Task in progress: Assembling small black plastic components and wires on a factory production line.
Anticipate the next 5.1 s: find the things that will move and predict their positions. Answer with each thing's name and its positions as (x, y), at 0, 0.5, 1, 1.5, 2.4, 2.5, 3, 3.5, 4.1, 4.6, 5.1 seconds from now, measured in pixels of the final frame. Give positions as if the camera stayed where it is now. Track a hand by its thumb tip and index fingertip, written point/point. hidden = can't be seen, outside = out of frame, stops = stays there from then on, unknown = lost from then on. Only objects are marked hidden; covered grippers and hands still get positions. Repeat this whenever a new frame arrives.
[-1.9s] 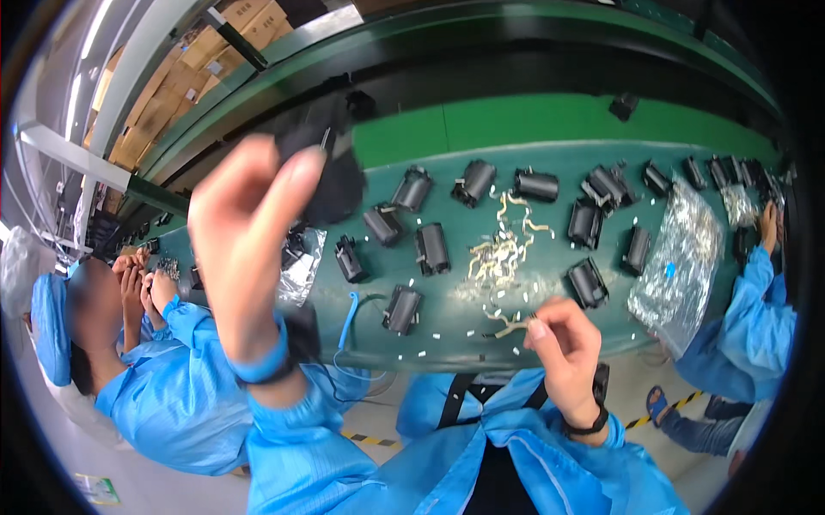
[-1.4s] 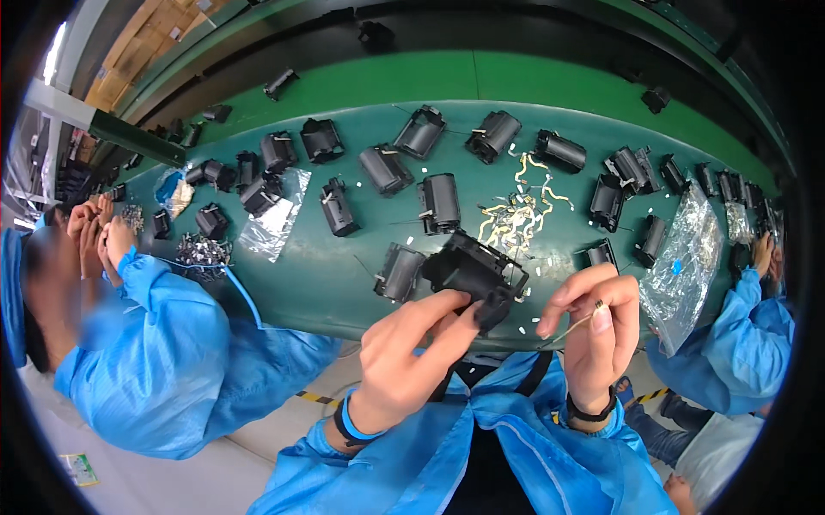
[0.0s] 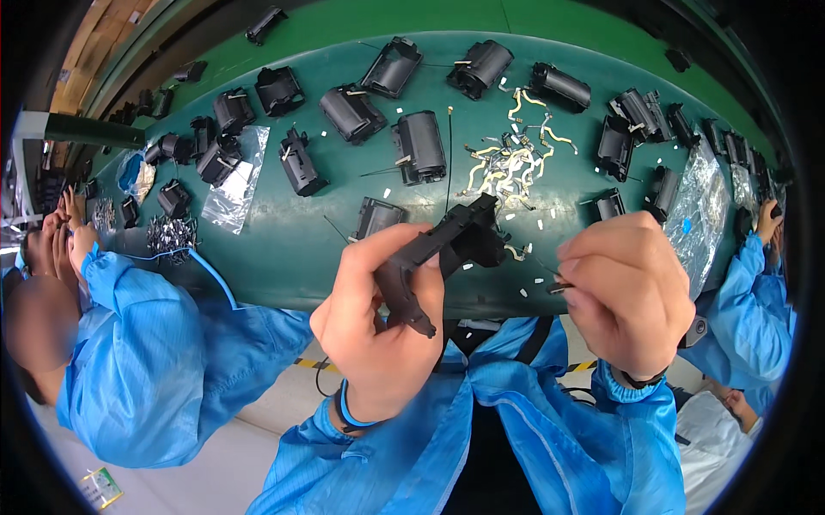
black plastic housing: (441, 257) (437, 259) (429, 253) (429, 250) (427, 243) (429, 242) (434, 255) (455, 260) (464, 272) (475, 273) (478, 278)
yellow and black flex cable: (557, 279) (511, 285) (498, 277) (492, 289) (499, 246) (502, 247) (485, 256) (503, 248) (474, 273) (477, 279) (489, 293)
left hand: (428, 246)/(409, 236) (424, 249)/(409, 239) (414, 245)/(397, 229) (413, 244)/(395, 231) (423, 237)/(403, 229) (430, 239)/(409, 228) (439, 249)/(444, 266) (477, 287)/(418, 227) (460, 286)/(453, 271) (465, 291)/(462, 271) (471, 305)/(472, 284)
right hand: (557, 284)/(578, 264) (528, 317)/(530, 285) (511, 316)/(520, 287) (510, 305)/(517, 291) (501, 263)/(515, 234) (488, 272)/(506, 233) (474, 282)/(487, 243) (491, 264)/(506, 244) (489, 283)/(501, 256) (492, 290)/(497, 258) (491, 297)/(500, 278)

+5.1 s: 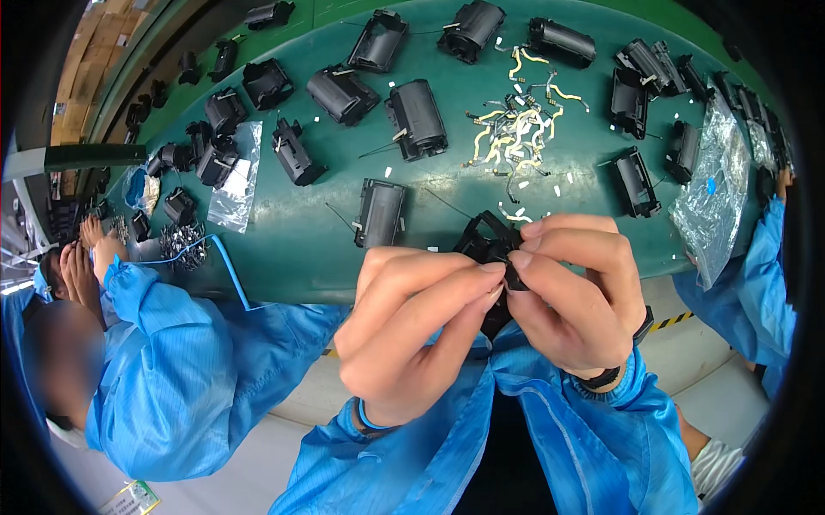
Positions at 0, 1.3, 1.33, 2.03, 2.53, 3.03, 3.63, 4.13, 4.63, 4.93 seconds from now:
black plastic housing: (490, 257) (469, 284) (468, 283) (456, 292) (451, 305) (439, 321) (429, 301) (423, 298) (419, 293) (430, 295)
yellow and black flex cable: (504, 274) (487, 252) (487, 252) (488, 257) (494, 268) (497, 276) (506, 296) (493, 291) (499, 285) (507, 270)
left hand: (485, 287)/(482, 266) (470, 270)/(468, 246) (470, 269)/(468, 246) (472, 270)/(473, 247) (479, 277)/(473, 249) (477, 280)/(481, 259) (481, 321)/(469, 284) (480, 313)/(469, 279) (488, 303)/(485, 273) (484, 286)/(480, 261)
right hand: (507, 277)/(514, 258) (502, 281)/(516, 257) (502, 280)/(515, 257) (503, 283)/(514, 256) (509, 283)/(516, 255) (489, 293)/(522, 272) (505, 302)/(510, 310) (506, 297)/(506, 288) (498, 283)/(513, 274) (499, 274)/(524, 264)

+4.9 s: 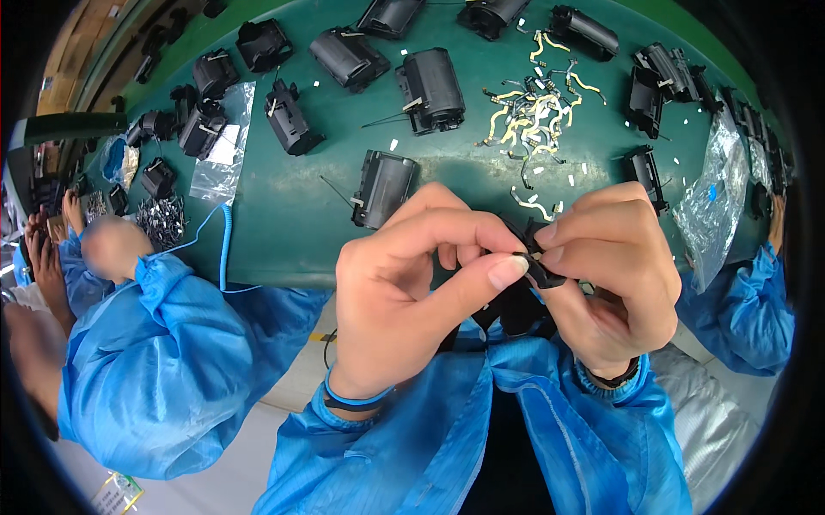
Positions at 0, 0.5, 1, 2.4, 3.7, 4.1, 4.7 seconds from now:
black plastic housing: (522, 281) (566, 231) (574, 341) hidden hidden hidden hidden
yellow and black flex cable: (535, 257) (555, 238) (537, 253) hidden hidden hidden hidden
black plastic housing: hidden hidden outside outside hidden outside (467, 236)
left hand: (509, 274)/(505, 245) (511, 260)/(496, 237) (484, 274)/(473, 261) (399, 266)/(383, 238) (433, 252)/(426, 221) (405, 263)/(385, 222) (456, 237)/(463, 190)
right hand: (523, 262)/(559, 251) (530, 258)/(554, 246) (538, 298)/(542, 291) outside outside outside (536, 234)/(549, 202)

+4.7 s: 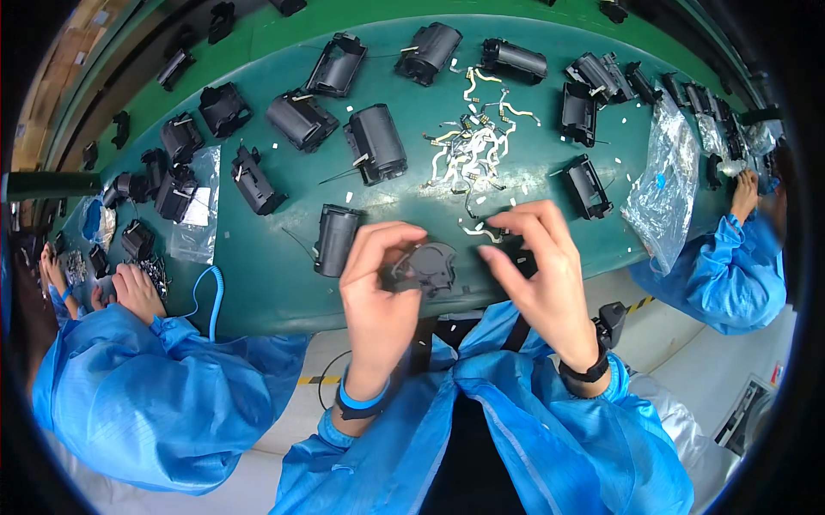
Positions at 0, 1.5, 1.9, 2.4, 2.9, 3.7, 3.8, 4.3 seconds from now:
black plastic housing: (423, 268) (458, 215) stops
yellow and black flex cable: (481, 232) (523, 255) (539, 235) (543, 259) (579, 227) (572, 263) (567, 269) (506, 320)
left hand: (414, 270)/(414, 228) (488, 283)/(493, 270) (487, 284)/(489, 264) (492, 280)/(493, 257) (521, 337)/(535, 331) (515, 323)/(538, 301) (518, 317)/(536, 288) (502, 297)/(505, 276)
right hand: (486, 257)/(493, 227) (545, 248)/(531, 231) (522, 272)/(520, 262) (516, 278)/(522, 268) (556, 258)/(560, 255) (566, 270)/(570, 268) (567, 272)/(572, 268) (554, 287)/(558, 266)

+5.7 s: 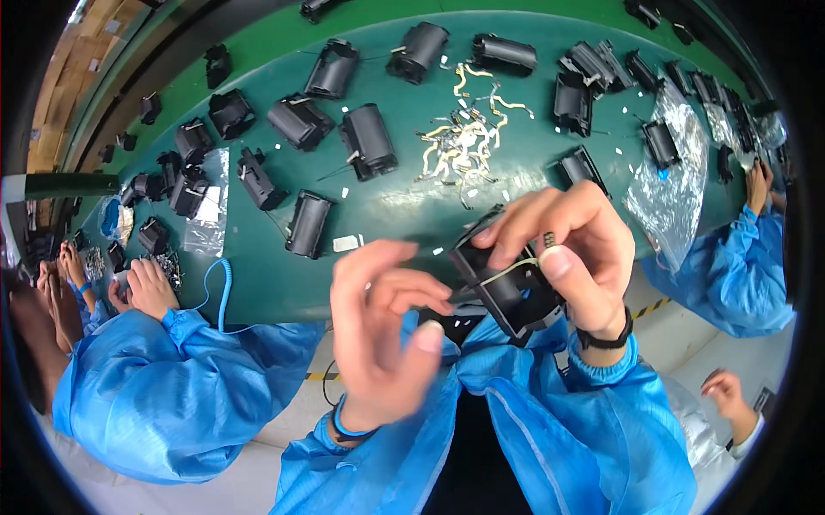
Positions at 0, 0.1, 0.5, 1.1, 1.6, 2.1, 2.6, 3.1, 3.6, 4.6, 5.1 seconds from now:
black plastic housing: (508, 277) (493, 282) (446, 272) (401, 264) (402, 268) (409, 265) (403, 262) (405, 259) (400, 256) (383, 253) (377, 256)
yellow and black flex cable: (513, 268) (491, 286) (494, 278) (498, 266) (469, 262) (460, 264) (450, 265) (461, 252) (442, 250) (427, 256) (419, 255)
left hand: (442, 325)/(397, 248) (459, 338)/(452, 242) (434, 264)/(425, 232) (373, 255)/(351, 250) (374, 254)/(357, 250) (379, 251)/(362, 248) (370, 251)/(352, 244) (377, 259)/(356, 248) (375, 251)/(353, 247) (384, 241)/(370, 240) (383, 243)/(375, 242)
right hand: (551, 238)/(555, 233) (520, 273)/(522, 262) (578, 314)/(594, 290) (514, 291)/(540, 264) (497, 312)/(511, 291) (491, 313)/(493, 287) (481, 318)/(476, 292) (493, 278)/(490, 242) (458, 255)/(460, 241) (432, 259)/(434, 244) (434, 261)/(426, 247)

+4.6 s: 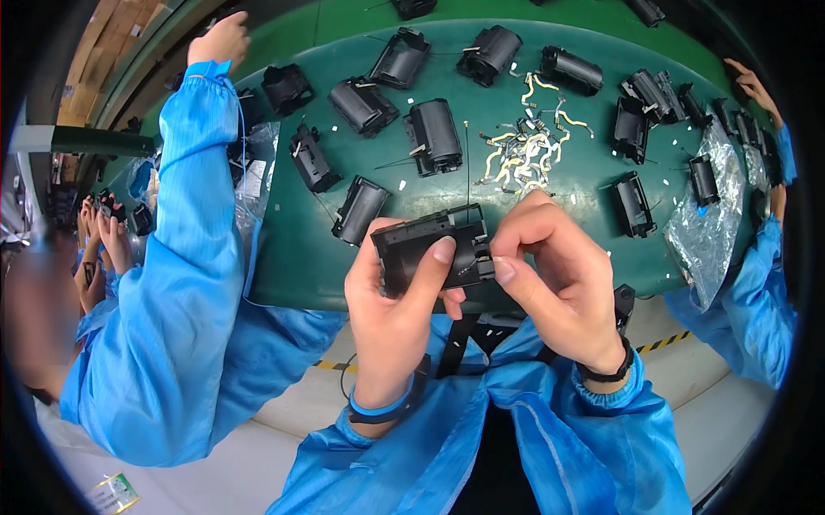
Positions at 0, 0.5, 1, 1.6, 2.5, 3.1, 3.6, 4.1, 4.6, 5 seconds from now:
black plastic housing: (432, 251) (428, 251) (434, 249) (427, 260) (427, 257) (471, 262) (465, 273) (475, 281) (480, 283) (480, 290)
yellow and black flex cable: (490, 261) (483, 259) (478, 255) (470, 267) (463, 257) (484, 276) (470, 271) (480, 278) (481, 282) (485, 285)
left hand: (444, 240)/(428, 236) (443, 242)/(433, 240) (449, 244)/(439, 244) (438, 261)/(438, 253) (441, 268)/(432, 236) (485, 296)/(452, 272) (466, 279)/(454, 260) (467, 289)/(458, 259) (469, 298)/(464, 266) (467, 296)/(463, 273)
right hand: (494, 265)/(499, 249) (497, 267)/(492, 252) (493, 282)/(487, 244) (509, 289)/(486, 261) (488, 283)/(474, 242) (495, 294)/(498, 260) (490, 292)/(493, 263) (499, 295)/(502, 275) (498, 304)/(498, 276) (502, 303)/(507, 280)

